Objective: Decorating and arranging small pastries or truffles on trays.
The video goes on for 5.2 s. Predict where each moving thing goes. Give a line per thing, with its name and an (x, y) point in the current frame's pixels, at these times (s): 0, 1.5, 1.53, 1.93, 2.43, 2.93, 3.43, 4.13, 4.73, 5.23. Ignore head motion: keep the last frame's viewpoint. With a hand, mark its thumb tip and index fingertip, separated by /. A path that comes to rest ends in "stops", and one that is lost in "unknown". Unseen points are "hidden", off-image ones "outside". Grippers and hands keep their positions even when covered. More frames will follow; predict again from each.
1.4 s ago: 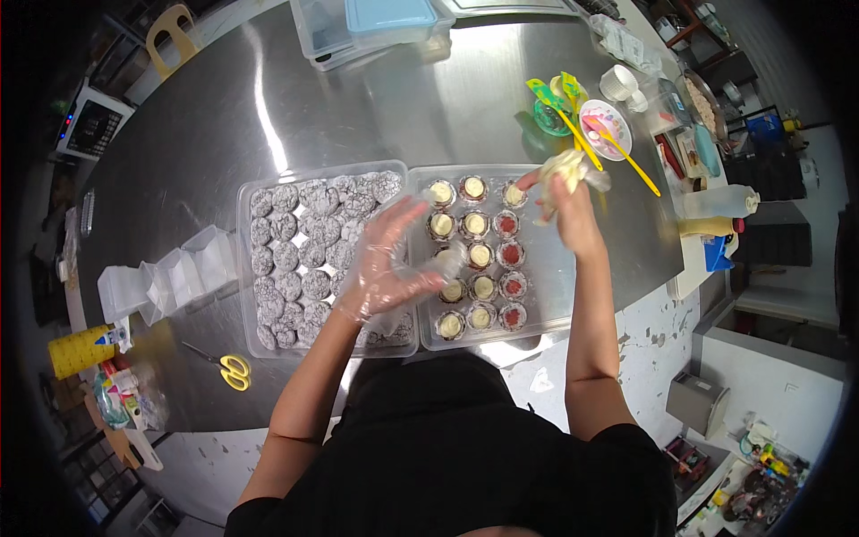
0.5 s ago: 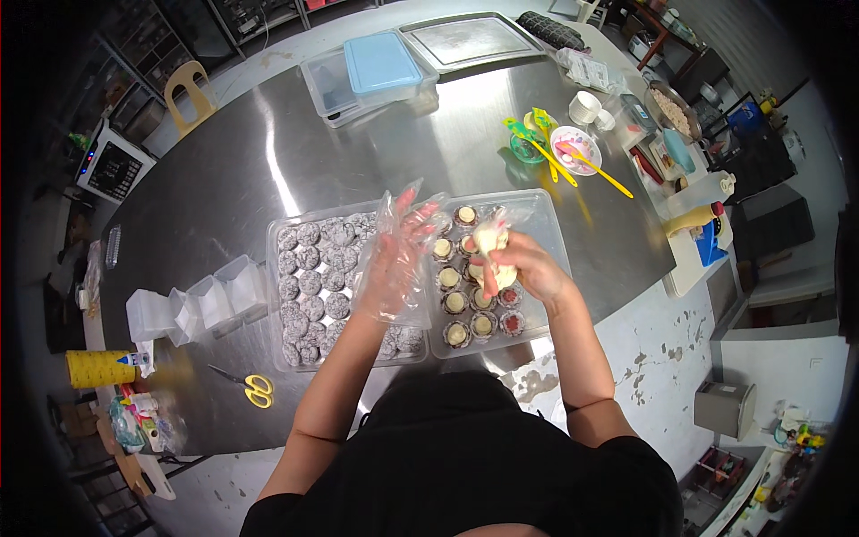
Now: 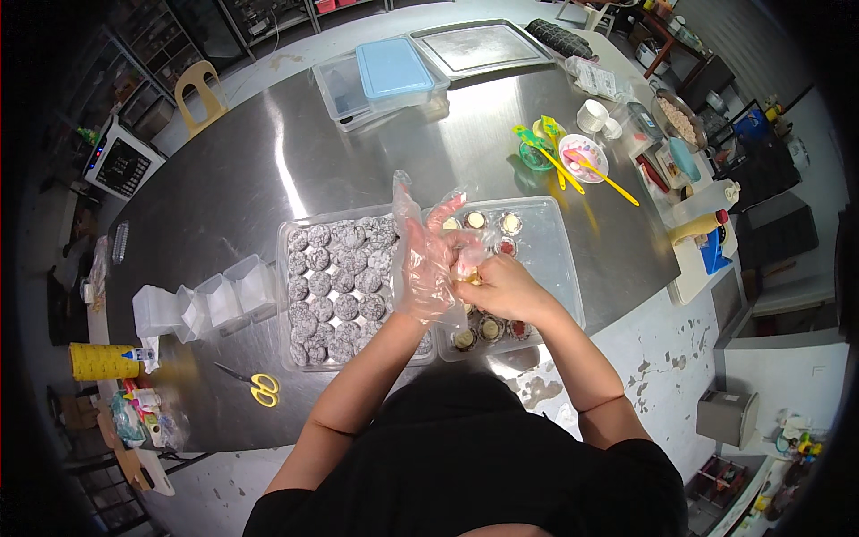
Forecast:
piping bag of pale yellow cream: (468, 268) (420, 250) (419, 250) (416, 251) (418, 250) (433, 243) (448, 237) (440, 236) (433, 263) (402, 241)
left hand: (399, 218)/(408, 186) (308, 242)/(363, 127) (307, 240)/(362, 126) (300, 238)/(345, 123) (288, 232)/(331, 133) (306, 222)/(349, 131) (325, 212)/(367, 117) (341, 150)/(388, 113) (366, 216)/(392, 183) (488, 314)/(469, 237)
right hand: (453, 288)/(469, 284) (399, 258)/(392, 256) (396, 260)/(391, 258) (395, 266)/(399, 278) (402, 264)/(399, 262) (422, 254)/(422, 251) (437, 250)/(426, 250) (426, 230)/(419, 248) (416, 272)/(416, 258) (399, 275)/(391, 233)

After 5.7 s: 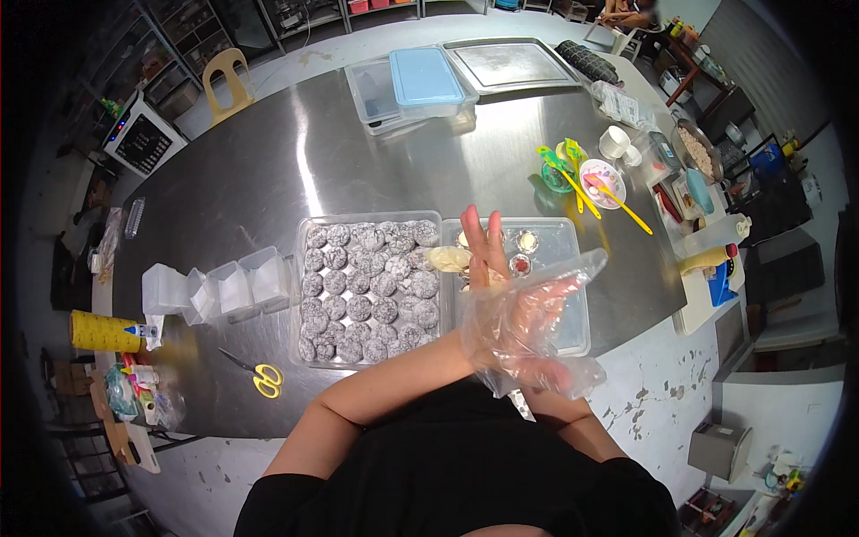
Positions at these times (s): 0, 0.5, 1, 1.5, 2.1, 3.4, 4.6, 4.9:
piping bag of pale yellow cream: (454, 260) (438, 258) (451, 244) (463, 233) hidden (570, 232) stops
left hand: (560, 369)/(550, 277) (560, 404)/(578, 306) (433, 218)/(461, 159) (374, 135)/(427, 114) (556, 227)/(576, 177) (421, 294)/(411, 241) stops
right hand: (480, 266)/(484, 219) (495, 324)/(496, 284) (466, 253)/(462, 228) (454, 248)/(459, 274) (503, 238)/(501, 226) (552, 213)/(539, 240) (540, 214)/(533, 241) (542, 214)/(533, 240)

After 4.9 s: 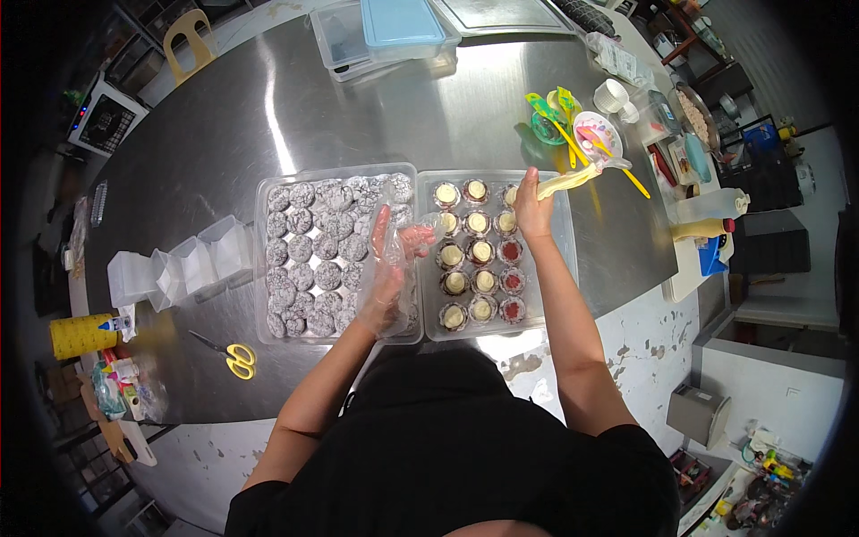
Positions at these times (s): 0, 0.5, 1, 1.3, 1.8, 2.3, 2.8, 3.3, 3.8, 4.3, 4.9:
piping bag of pale yellow cream: (556, 184) (574, 203) (566, 224) (558, 215) (555, 212) (554, 212) (573, 223) (570, 270) (565, 262) (556, 251) (564, 251)
right hand: (530, 167)/(519, 195) (545, 180)/(550, 202) (552, 211)/(528, 236) (536, 201)/(524, 226) (531, 199)/(521, 222) (528, 201)/(521, 223) (540, 211)/(545, 216) (561, 245)/(538, 263) (551, 241)/(539, 261) (533, 233)/(530, 256) (547, 231)/(540, 255)

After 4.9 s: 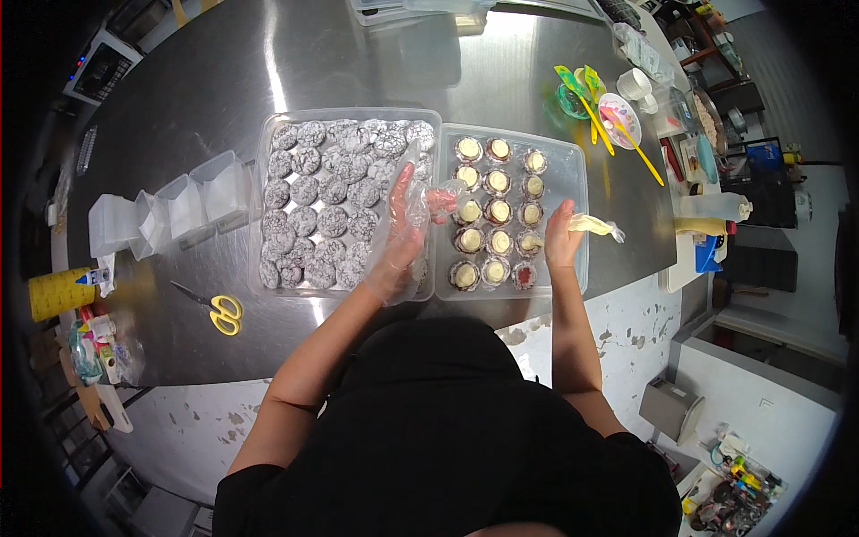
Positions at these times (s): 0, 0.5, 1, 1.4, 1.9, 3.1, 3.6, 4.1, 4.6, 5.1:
piping bag of pale yellow cream: (580, 223) (556, 206) (449, 227) (456, 231) (440, 193) (448, 185) (537, 207) (624, 248) (587, 229) (580, 222)
left hand: (423, 229)/(410, 165) (424, 185)/(424, 140) (363, 130)/(405, 101) (365, 105)/(393, 84) (362, 70)/(394, 77) (372, 53)/(402, 59) (505, 61)/(556, 58) (475, 89)/(510, 58) (383, 173)/(415, 123) (369, 188)/(395, 137)
right hand: (565, 200)/(555, 224) (536, 219)/(520, 235) (460, 238)/(446, 240) (443, 208)/(439, 235) (438, 200)/(426, 226) (454, 229)/(431, 254) (487, 234)/(471, 240) (605, 247)/(573, 250) (588, 222)/(562, 238) (575, 213)/(556, 234)

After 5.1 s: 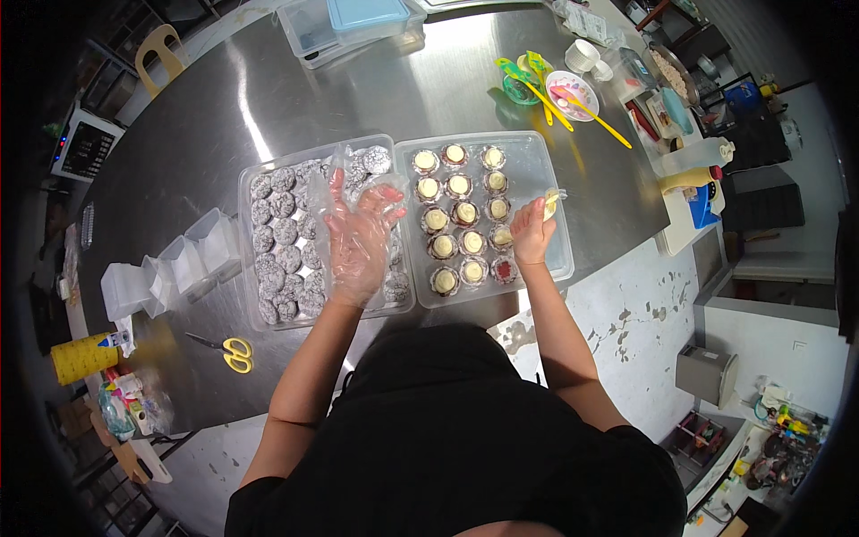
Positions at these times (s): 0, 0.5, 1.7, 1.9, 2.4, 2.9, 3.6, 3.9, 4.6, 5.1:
piping bag of pale yellow cream: (550, 205) (551, 206) (550, 241) (548, 240) (545, 237) (545, 236) (544, 236) (547, 235) (579, 241) (574, 231)
right hand: (543, 198)/(529, 222) (546, 196)/(532, 222) (551, 244)/(535, 269) (543, 240)/(528, 265) (537, 232)/(529, 258) (531, 230)/(526, 256) (530, 230)/(523, 257) (536, 228)/(528, 256) (560, 244)/(572, 240) (544, 235)/(558, 220)

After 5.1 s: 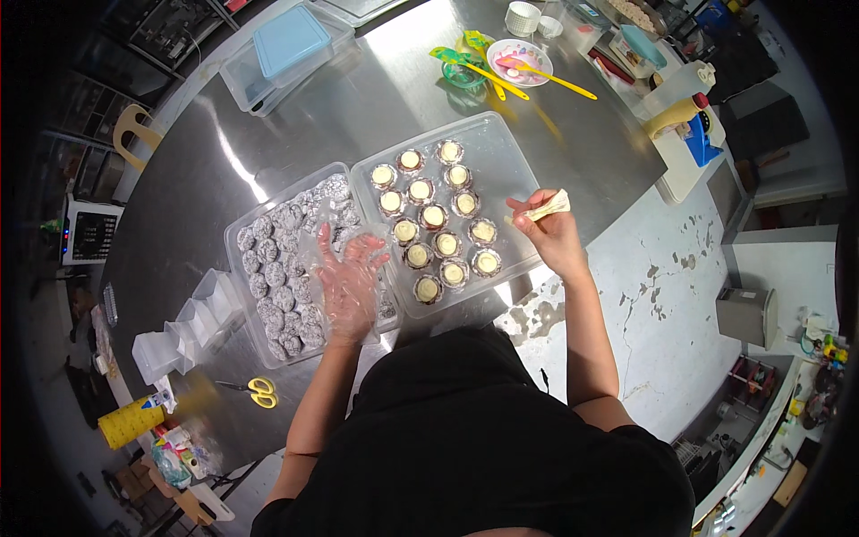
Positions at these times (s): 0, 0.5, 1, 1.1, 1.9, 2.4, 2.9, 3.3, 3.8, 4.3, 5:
piping bag of pale yellow cream: (548, 207) (519, 158) (507, 150) (508, 150) (502, 150) (510, 152) (517, 175) (514, 177) (512, 175) (521, 174) (536, 204)
right hand: (516, 219)/(528, 200) (495, 160)/(499, 155) (471, 173)/(481, 165) (470, 172)/(481, 166) (465, 173)/(481, 173) (476, 169)/(488, 170) (482, 197)/(495, 194) (477, 198)/(490, 198) (475, 198)/(492, 199) (485, 190)/(498, 186) (509, 217)/(520, 213)

